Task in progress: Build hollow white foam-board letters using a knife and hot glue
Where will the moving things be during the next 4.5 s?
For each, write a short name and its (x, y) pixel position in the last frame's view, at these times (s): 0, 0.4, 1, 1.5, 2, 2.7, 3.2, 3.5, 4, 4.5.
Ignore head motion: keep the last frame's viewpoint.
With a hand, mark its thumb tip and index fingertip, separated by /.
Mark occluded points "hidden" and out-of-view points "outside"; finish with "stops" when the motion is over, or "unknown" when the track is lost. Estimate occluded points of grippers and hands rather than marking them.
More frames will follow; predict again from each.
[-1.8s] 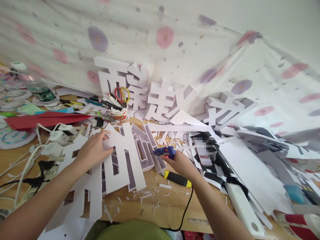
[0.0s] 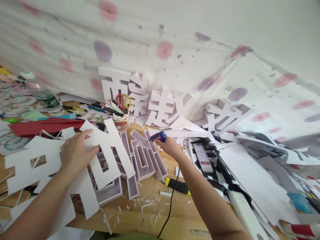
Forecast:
blue hot glue gun: (159, 136) (156, 133) (151, 130) (147, 127) (144, 126) (144, 129) (147, 131) (149, 133) (148, 133) (145, 134)
flat white foam-board character cutout: (73, 167) (74, 165) (79, 177) (81, 182) (81, 185) stops
left hand: (97, 142)/(91, 130) (96, 142)/(91, 128) (97, 153)/(99, 138) (100, 158)/(102, 143) stops
right hand: (155, 140)/(159, 145) (152, 137)/(157, 142) (147, 133)/(151, 136) (142, 129)/(146, 132) (139, 128)/(143, 132) (139, 132)/(143, 135) (143, 135)/(146, 139) (145, 137)/(148, 141) (144, 138)/(147, 143) (140, 138)/(143, 142)

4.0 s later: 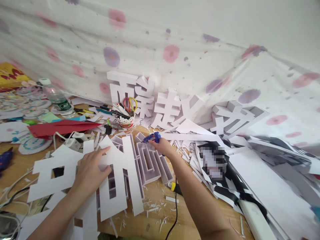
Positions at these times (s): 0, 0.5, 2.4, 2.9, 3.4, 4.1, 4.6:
blue hot glue gun: (154, 137) (150, 137) (152, 149) (152, 150) (156, 153) (157, 155) (161, 161)
right hand: (149, 141)/(152, 146) (146, 141)/(149, 145) (146, 155)/(152, 159) (148, 156)/(153, 160) (152, 159)/(157, 163) (153, 161)/(158, 165) (157, 168)/(158, 170)

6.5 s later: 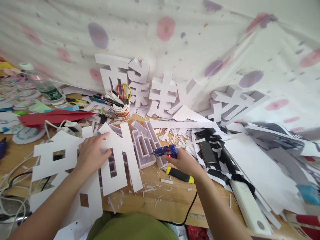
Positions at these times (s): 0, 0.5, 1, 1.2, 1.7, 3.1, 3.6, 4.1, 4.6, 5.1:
blue hot glue gun: (168, 151) (165, 148) (163, 144) (163, 143) (159, 137) hidden (151, 135) (154, 138) (155, 140) (157, 145)
right hand: (164, 156)/(166, 159) (161, 154)/(164, 158) (159, 149)/(162, 153) (158, 147)/(162, 152) (155, 142)/(158, 145) unknown

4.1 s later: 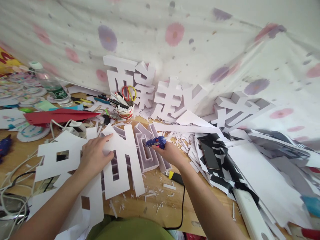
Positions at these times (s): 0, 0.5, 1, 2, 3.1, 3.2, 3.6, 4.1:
blue hot glue gun: (158, 142) (159, 144) (161, 149) (176, 154) (192, 157) stops
flat white foam-board character cutout: (94, 173) (94, 174) (93, 175) (103, 169) (130, 155) stops
left hand: (110, 149)/(112, 136) (110, 149)/(111, 136) (110, 149)/(112, 135) (116, 145)/(119, 131) (142, 136)/(142, 127) stops
right hand: (153, 146)/(157, 151) (154, 149)/(158, 151) (157, 154)/(160, 159) (172, 158)/(173, 161) (184, 174)/(191, 171) (176, 176)/(183, 169) (164, 170)/(170, 157) (163, 167)/(166, 157)

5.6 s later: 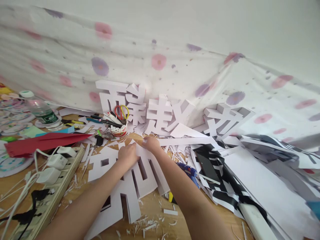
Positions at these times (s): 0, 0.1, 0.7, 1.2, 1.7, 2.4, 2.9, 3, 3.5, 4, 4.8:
left hand: (138, 156)/(136, 147) (138, 156)/(136, 145) (133, 147)/(132, 147) (134, 142)/(134, 137) (138, 139)/(135, 142) (137, 140)/(135, 141) (147, 145)/(143, 139) (147, 144)/(143, 138) (149, 146)/(145, 139) (150, 143)/(146, 138) (160, 150)/(156, 140)
right hand: (143, 143)/(144, 139) (143, 143)/(143, 140) (144, 143)/(143, 142) (143, 143)/(144, 138) (145, 150)/(144, 144) (144, 152)/(144, 144) (153, 147)/(152, 140) (154, 147)/(154, 139) (157, 155)/(154, 147) (157, 159)/(156, 149) (165, 162)/(164, 152)

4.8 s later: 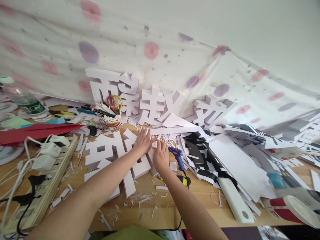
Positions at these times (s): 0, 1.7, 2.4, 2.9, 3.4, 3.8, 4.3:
flat white foam-board character cutout: (119, 161) (120, 162) (120, 162) (126, 154) (124, 155) (125, 155) (130, 156)
hollow white foam-board character body: (122, 166) (123, 167) (123, 167) (128, 160) (125, 161) (126, 160) (131, 161)
left hand: (153, 137)/(150, 129) (128, 128)/(132, 125) (125, 137)/(130, 137) (119, 131)/(123, 127) (107, 142)/(107, 137) (121, 132)/(121, 127) (133, 130)/(130, 123)
right hand: (158, 147)/(157, 139) (150, 136)/(149, 134) (150, 157)/(151, 152) (156, 140)/(153, 131) (141, 133)/(139, 126) (137, 131)/(139, 125) (138, 129)/(142, 123)

